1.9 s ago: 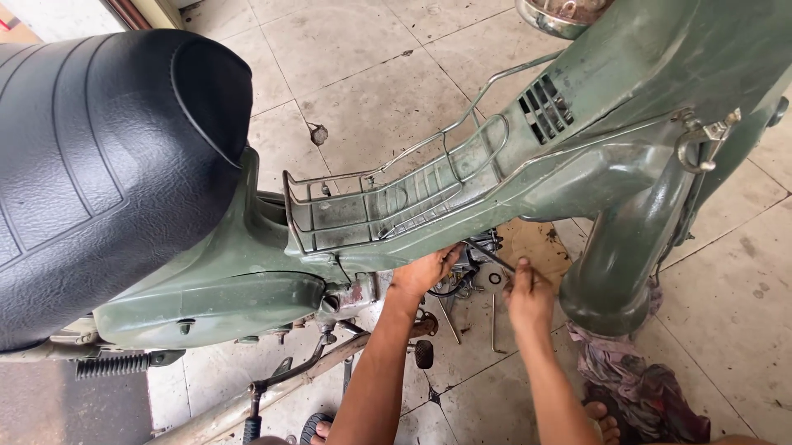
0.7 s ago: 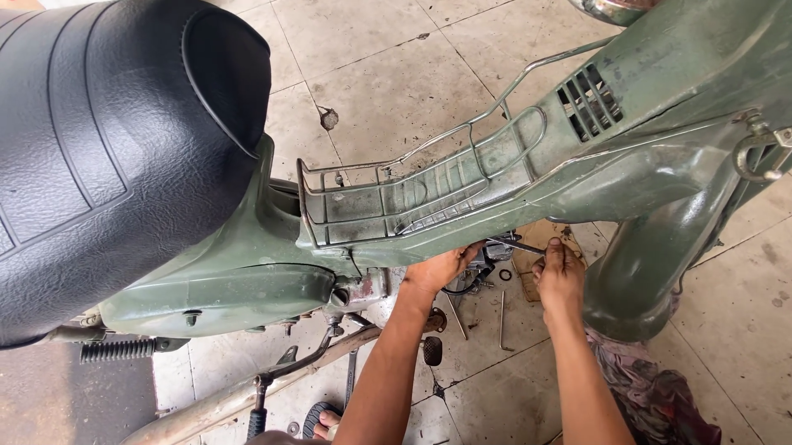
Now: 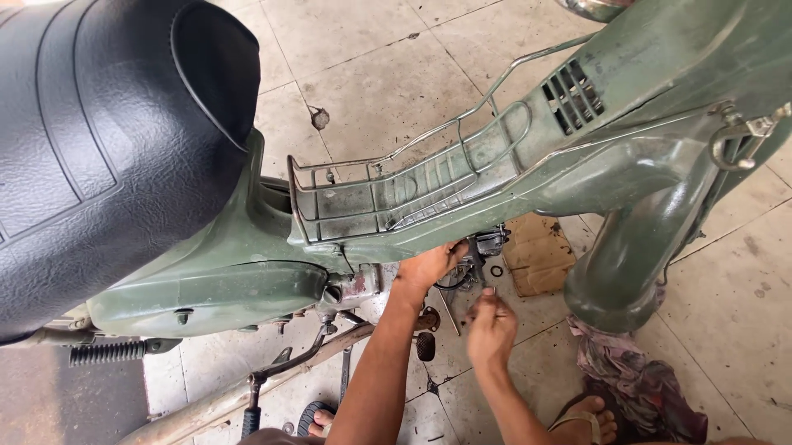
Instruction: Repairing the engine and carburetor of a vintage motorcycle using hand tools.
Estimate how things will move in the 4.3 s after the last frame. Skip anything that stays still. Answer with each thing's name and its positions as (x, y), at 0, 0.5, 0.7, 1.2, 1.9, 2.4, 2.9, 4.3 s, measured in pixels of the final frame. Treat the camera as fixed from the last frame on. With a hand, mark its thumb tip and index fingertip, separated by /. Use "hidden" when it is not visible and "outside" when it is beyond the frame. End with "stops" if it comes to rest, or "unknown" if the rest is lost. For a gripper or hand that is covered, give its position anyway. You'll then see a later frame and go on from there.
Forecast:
small steel spanner: (479, 266) (517, 248) (509, 255) (495, 258) (510, 250) (493, 261) (512, 248) (494, 262)
left hand: (461, 242)/(468, 234) (475, 238)/(480, 231) (470, 239)/(472, 234) (472, 239)/(469, 228) (461, 243)/(468, 228) (468, 239)/(456, 236) (467, 239)/(460, 222) (464, 241)/(455, 250)
right hand: (490, 288)/(471, 318) (552, 242)/(538, 267) (540, 262)/(517, 288) (508, 286)/(496, 294) (540, 256)/(524, 282) (509, 287)/(495, 295) (543, 255)/(528, 277) (512, 277)/(492, 302)

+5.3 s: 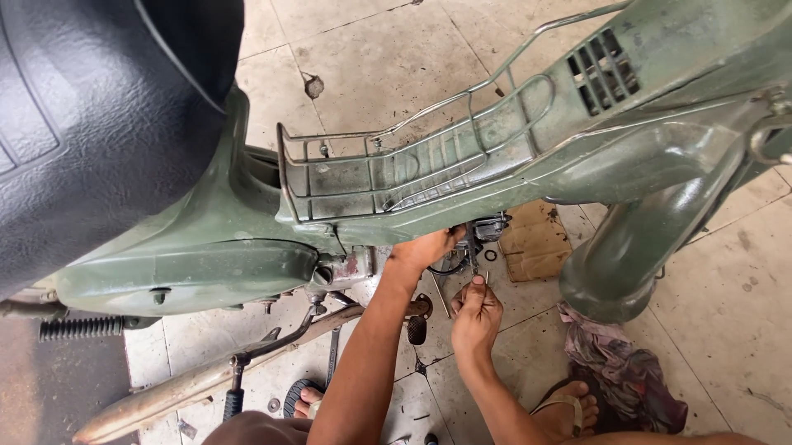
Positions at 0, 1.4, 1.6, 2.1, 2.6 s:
small steel spanner: (474, 256) (521, 327) stops
L-shaped socket wrench: hidden hidden (475, 267) (515, 243) (505, 238)
left hand: (460, 225)/(452, 212) (470, 220)/(445, 241) (465, 224)/(449, 237) (475, 232)/(459, 233) (471, 223)/(460, 224)
right hand: (479, 280)/(463, 302) (461, 288)/(464, 281) (460, 292)/(459, 286) (513, 246)/(508, 248) (527, 256)/(521, 256)

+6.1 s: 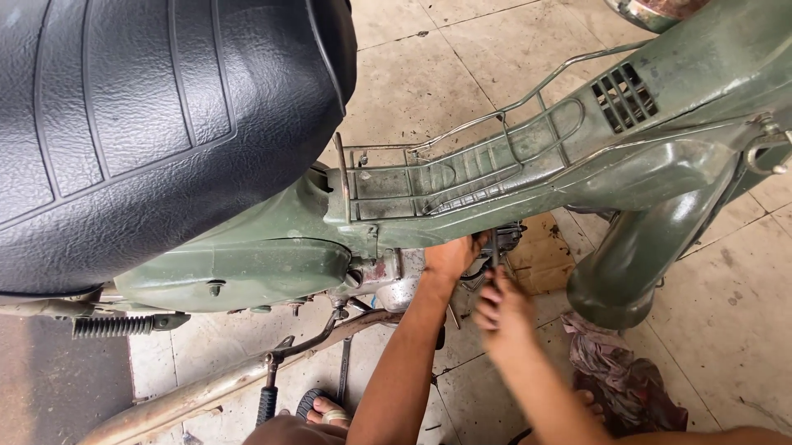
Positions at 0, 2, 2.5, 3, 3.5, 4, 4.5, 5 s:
L-shaped socket wrench: (495, 257) (534, 251) (481, 257) (520, 257) (520, 251) (477, 256) (530, 252) (488, 260)
right hand: (506, 267)/(491, 277) (539, 245)/(543, 267) (491, 264)/(472, 274) (529, 254)/(527, 275) (534, 253)/(530, 268) (485, 266)/(470, 278) (538, 246)/(533, 265) (500, 267)/(479, 276)

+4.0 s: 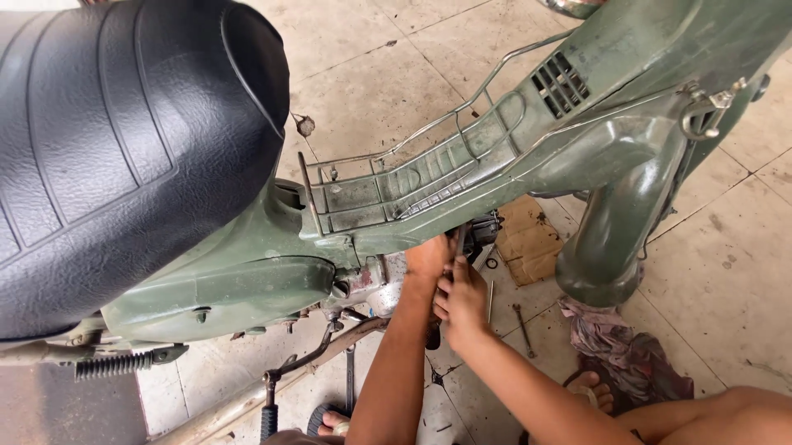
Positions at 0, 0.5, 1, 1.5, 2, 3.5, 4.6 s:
L-shaped socket wrench: (459, 250) (504, 240) (463, 251) (495, 240) (495, 239) (496, 237) (467, 255)
right hand: (468, 259)/(454, 272) (516, 233)/(515, 252) (483, 258)/(464, 269) (511, 239)/(502, 259) (514, 241)/(509, 260) (518, 238)/(521, 256) (493, 259)/(486, 276)

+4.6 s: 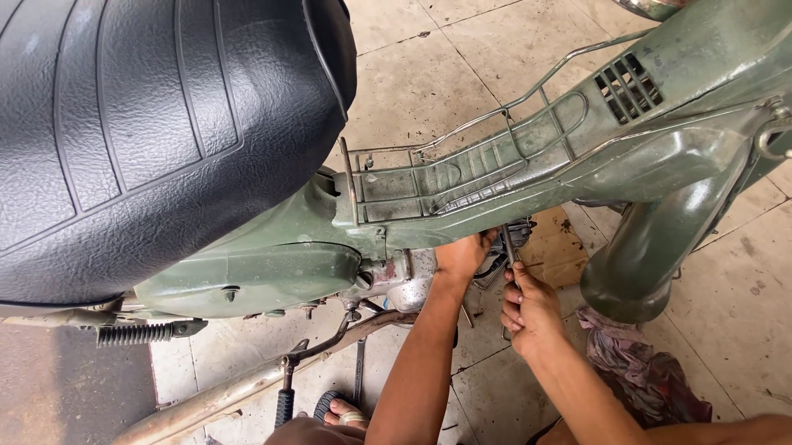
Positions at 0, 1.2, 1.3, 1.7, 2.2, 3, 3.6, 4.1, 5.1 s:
L-shaped socket wrench: (511, 256) (552, 272) (580, 297) (520, 383) (499, 340) stops
dark gasket ring: (514, 265) (514, 265) (514, 265) (514, 265) (514, 265) (512, 275) hidden hidden (476, 302)
left hand: (482, 232)/(469, 228) (473, 231)/(465, 232) (474, 233)/(467, 234) (470, 240)/(465, 243) (433, 330)/(440, 299) (413, 333)/(410, 303) (393, 353)/(390, 315) (399, 342)/(399, 306) (455, 311)/(458, 295)
right hand: (521, 261)/(512, 277) (545, 271)/(532, 292) (555, 296)/(540, 313) (502, 376)/(503, 386) (501, 303)/(500, 299) (508, 289)/(506, 283) (431, 303)/(433, 293) (443, 292)/(444, 283) (469, 303)/(470, 291)

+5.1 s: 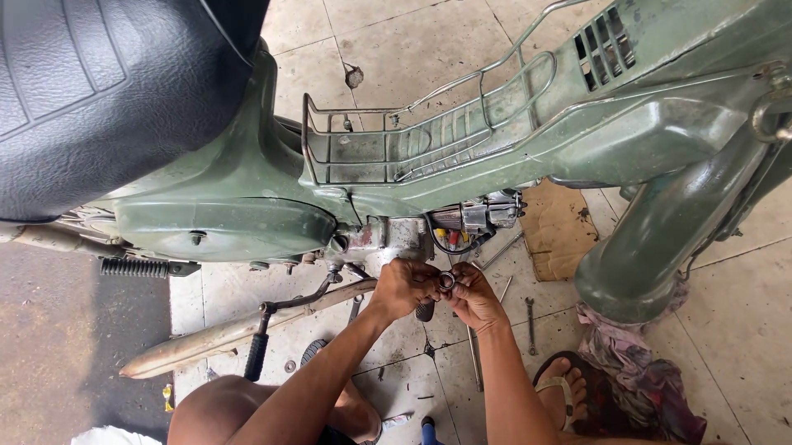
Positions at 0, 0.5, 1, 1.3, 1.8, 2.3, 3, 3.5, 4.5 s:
left hand: (434, 291)/(441, 275) (434, 295)/(425, 295) (397, 304)/(394, 295) (396, 304)/(393, 294) (394, 304)/(391, 292) (383, 292)/(381, 280) (307, 316)/(308, 272) (142, 442)/(129, 423) (215, 328)/(226, 342)
right hand: (453, 285)/(457, 273) (478, 233)/(478, 237) (474, 233)/(471, 231) (471, 234)/(471, 229) (473, 234)/(475, 228) (477, 230)/(475, 226) (487, 231)/(481, 230) (516, 227)/(489, 230) (519, 243)/(489, 237)

